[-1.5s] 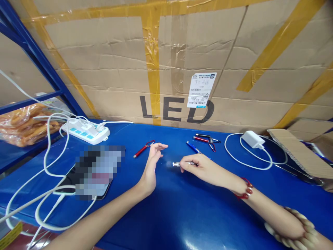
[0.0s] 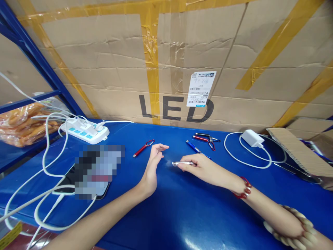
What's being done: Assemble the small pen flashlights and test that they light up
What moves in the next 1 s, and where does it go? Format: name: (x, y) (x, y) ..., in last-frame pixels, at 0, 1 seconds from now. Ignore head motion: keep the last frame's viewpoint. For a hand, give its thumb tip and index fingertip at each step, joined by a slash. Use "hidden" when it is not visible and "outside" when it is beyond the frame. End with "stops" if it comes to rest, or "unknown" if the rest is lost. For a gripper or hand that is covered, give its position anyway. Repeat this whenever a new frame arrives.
right hand: (177, 163)/(184, 174) (184, 154)/(184, 166)

